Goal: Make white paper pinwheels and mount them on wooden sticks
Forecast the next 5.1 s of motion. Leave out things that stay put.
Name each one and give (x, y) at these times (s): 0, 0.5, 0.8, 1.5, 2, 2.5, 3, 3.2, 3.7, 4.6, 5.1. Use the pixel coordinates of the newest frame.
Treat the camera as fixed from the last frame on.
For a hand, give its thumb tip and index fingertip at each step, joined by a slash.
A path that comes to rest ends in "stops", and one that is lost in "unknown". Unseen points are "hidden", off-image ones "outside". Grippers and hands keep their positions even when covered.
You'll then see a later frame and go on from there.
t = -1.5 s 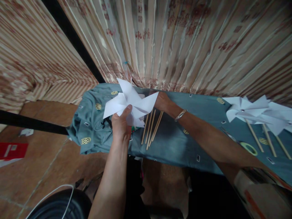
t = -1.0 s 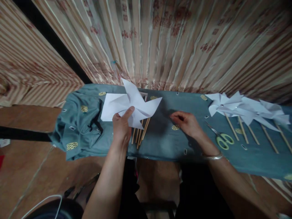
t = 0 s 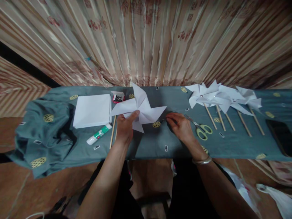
white paper pinwheel: (138, 109) (143, 109) (147, 110) (150, 111) (159, 116) stops
left hand: (140, 111)/(135, 107) (144, 110)/(140, 107) (148, 111)/(145, 109) (151, 113)/(148, 110) (159, 118)/(157, 118) (159, 119)/(158, 123) (159, 120)/(158, 122) (159, 121)/(158, 121) (159, 121)/(160, 119) stops
right hand: (168, 119)/(164, 118) (164, 121)/(161, 122) (164, 122)/(162, 123) (173, 118)/(172, 119) (162, 123)/(162, 122) stops

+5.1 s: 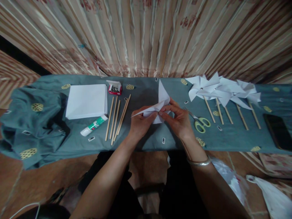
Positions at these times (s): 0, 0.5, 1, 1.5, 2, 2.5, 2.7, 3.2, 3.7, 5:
right hand: (159, 113)/(159, 112) (159, 111)/(167, 105) (160, 112)/(175, 94) (159, 112)/(168, 95) (160, 112)/(166, 98) (160, 112)/(165, 103) (160, 112)/(165, 104) (160, 112)/(164, 105) stops

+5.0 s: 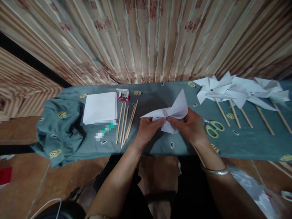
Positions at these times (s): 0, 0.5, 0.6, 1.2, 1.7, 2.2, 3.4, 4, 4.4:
white paper pinwheel: (167, 115) (178, 112) (181, 112) (189, 115) (187, 118) (191, 134) (220, 163) (221, 159) (222, 158)
small metal thumbtack: (166, 118) (178, 114) (181, 114) (189, 117) hidden hidden hidden hidden hidden
wooden stick: (132, 119) (132, 119) (133, 118) (134, 114) (136, 115) (158, 121) (178, 144) (184, 146) (186, 146)
left hand: (169, 120)/(165, 119) (149, 109)/(153, 109) (144, 109)/(145, 107) (134, 113)/(135, 112) (138, 112)/(142, 109) (164, 114)/(162, 106) (185, 141)/(188, 136) (189, 147)/(192, 140) (192, 147)/(194, 142)
right hand: (167, 118)/(170, 111) (178, 114)/(181, 109) (181, 114)/(183, 109) (190, 117)/(191, 112) (187, 120)/(188, 114) (191, 136)/(187, 121) (209, 154)/(218, 137) (210, 149)/(221, 134) (210, 149)/(222, 135)

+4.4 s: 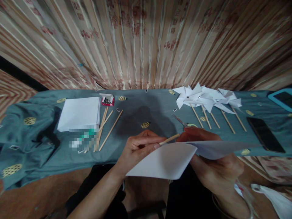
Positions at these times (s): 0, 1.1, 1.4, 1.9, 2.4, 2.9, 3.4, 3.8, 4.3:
white paper pinwheel: (188, 153) (188, 152) (189, 152) (177, 139) (163, 143) (147, 154) (147, 151) stops
small metal thumbtack: hidden hidden hidden hidden (163, 142) (148, 150) (148, 149) (148, 149) hidden
wooden stick: (157, 145) (158, 142) (159, 142) (152, 166) (148, 184) (143, 201) (145, 192) (147, 192) (148, 190)
left hand: (163, 146)/(166, 142) (163, 144)/(166, 141) (163, 145)/(166, 141) (162, 145)/(166, 143) (158, 156)/(159, 153) (153, 171)/(148, 164) (152, 166)/(147, 163) stops
right hand: (180, 147)/(186, 132) (180, 144)/(182, 131) (181, 146)/(184, 132) (173, 138)/(175, 128) (163, 144)/(163, 139) (149, 152)/(151, 150) (149, 149)/(150, 146) stops

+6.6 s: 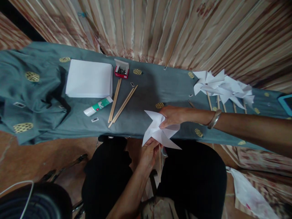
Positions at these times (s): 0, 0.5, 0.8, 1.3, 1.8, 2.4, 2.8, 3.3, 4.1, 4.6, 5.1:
white paper pinwheel: (159, 128) (159, 128) (160, 128) (159, 128) (158, 128) (158, 127) (160, 125) (168, 108) (183, 77) (189, 91) (194, 96)
small metal thumbtack: hidden hidden hidden hidden hidden hidden (160, 125) (168, 108) (183, 77) (189, 91) (189, 90)
wooden stick: (160, 158) (162, 157) (161, 158) (159, 157) (159, 157) (159, 157) (160, 159) (166, 139) (175, 108) (172, 115) (172, 122)
left hand: (162, 139)/(159, 137) (164, 138)/(162, 141) (163, 138)/(162, 143) (162, 137)/(161, 144) (161, 136)/(161, 144) (162, 137)/(162, 145) (165, 140)/(160, 143) unknown
right hand: (161, 129)/(161, 127) (161, 129)/(161, 126) (160, 129)/(160, 126) (160, 128)/(160, 128) (160, 126)/(160, 127) (159, 128)/(160, 127) (166, 121)/(164, 113) (192, 111)/(181, 114) (171, 118)/(166, 123) (227, 104)/(238, 81) (216, 107)/(215, 91)

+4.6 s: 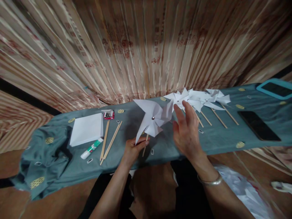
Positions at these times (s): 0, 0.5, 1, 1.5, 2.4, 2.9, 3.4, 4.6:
white paper pinwheel: (153, 118) (159, 120) (152, 117) (157, 120) (160, 120) (149, 113) (145, 115) (136, 112)
small metal thumbtack: (153, 118) (153, 117) (152, 117) (157, 120) (160, 121) (152, 118) (145, 115) (136, 112)
wooden stick: (146, 141) (148, 147) (149, 141) (150, 139) (152, 146) (149, 137) (145, 138) (139, 135)
left hand: (149, 142)/(149, 139) (152, 144)/(152, 143) (152, 141)/(152, 139) (153, 141)/(153, 138) (155, 143)/(156, 141) (152, 140)/(151, 137) (148, 140)/(147, 138) (142, 140)/(141, 137)
right hand: (176, 122)/(170, 107) (179, 124)/(168, 113) (164, 134)/(154, 129) (183, 122)/(178, 106) (173, 121)/(167, 108) (158, 129)/(147, 123) (167, 126)/(159, 117) (141, 156)/(148, 160)

